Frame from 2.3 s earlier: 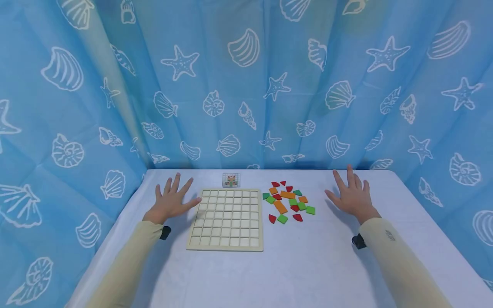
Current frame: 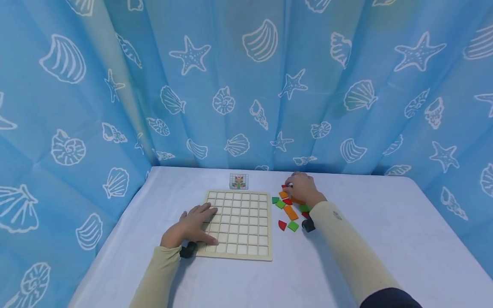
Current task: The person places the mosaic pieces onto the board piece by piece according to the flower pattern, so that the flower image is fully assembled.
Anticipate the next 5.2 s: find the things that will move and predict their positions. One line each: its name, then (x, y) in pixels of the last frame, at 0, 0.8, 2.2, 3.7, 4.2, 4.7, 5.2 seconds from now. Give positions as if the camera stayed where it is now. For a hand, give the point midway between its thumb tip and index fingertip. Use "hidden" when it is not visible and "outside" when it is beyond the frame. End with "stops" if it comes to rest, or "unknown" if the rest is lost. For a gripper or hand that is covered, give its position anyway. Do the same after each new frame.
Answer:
red quarter-circle mosaic piece: (284, 187) (282, 187) (255, 192) (245, 205) stops
right hand: (287, 187) (284, 189) (258, 188) (249, 201) stops

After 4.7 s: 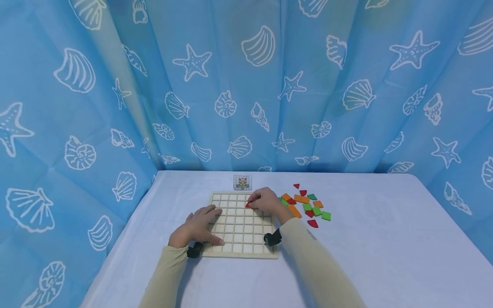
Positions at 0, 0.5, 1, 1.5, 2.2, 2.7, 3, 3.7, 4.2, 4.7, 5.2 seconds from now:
small red triangle mosaic piece: (297, 186) (297, 186) (297, 186) (297, 186) (297, 186) (297, 186) (295, 184) (296, 184) (293, 176) (287, 174) (274, 177)
right hand: (253, 201) (252, 202) (252, 201) (261, 190) (290, 181) (295, 184) (296, 184) (297, 185) (293, 176) (287, 173) (274, 177)

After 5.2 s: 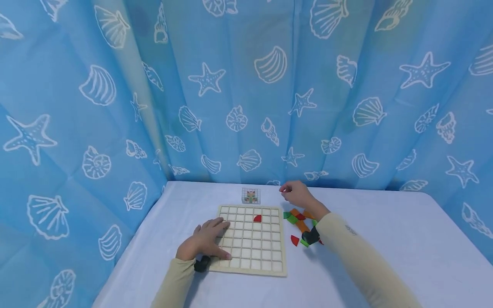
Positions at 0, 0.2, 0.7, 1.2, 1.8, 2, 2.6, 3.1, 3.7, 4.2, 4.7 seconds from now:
small red triangle mosaic piece: (283, 190) (278, 192) (265, 202) (255, 210) (247, 214) stops
right hand: (283, 190) (278, 193) (265, 202) (256, 209) (250, 213) (250, 214) (250, 214) (251, 213) (250, 213) (250, 212) (258, 203)

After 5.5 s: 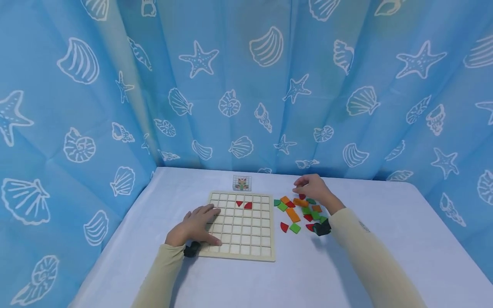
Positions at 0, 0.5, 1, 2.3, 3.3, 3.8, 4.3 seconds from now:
red quarter-circle mosaic piece: (302, 196) (302, 196) (302, 195) (299, 181) (275, 183) (258, 185) (243, 192)
right hand: (296, 186) (305, 190) (304, 193) (298, 178) (275, 181) (259, 184) (244, 191)

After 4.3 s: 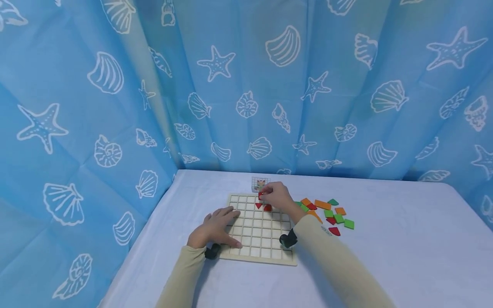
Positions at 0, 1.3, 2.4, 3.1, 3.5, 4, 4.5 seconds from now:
red quarter-circle mosaic piece: (261, 194) (248, 205) stops
right hand: (263, 193) (254, 202) (259, 203) (275, 194) (291, 191) (299, 193) (299, 195)

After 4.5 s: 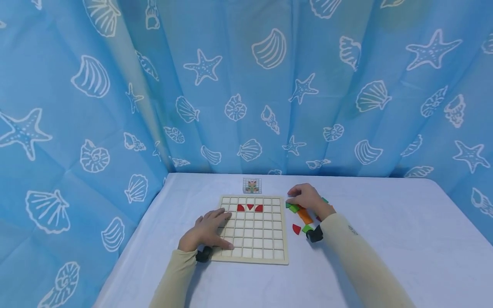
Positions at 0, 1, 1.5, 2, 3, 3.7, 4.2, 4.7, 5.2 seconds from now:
orange square mosaic piece: hidden (298, 198) (299, 197) (296, 189) (274, 184) (252, 197) (240, 212) stops
right hand: (289, 195) (298, 196) (299, 195) (295, 189) (274, 184) (252, 193) (243, 208) (244, 211) (245, 214)

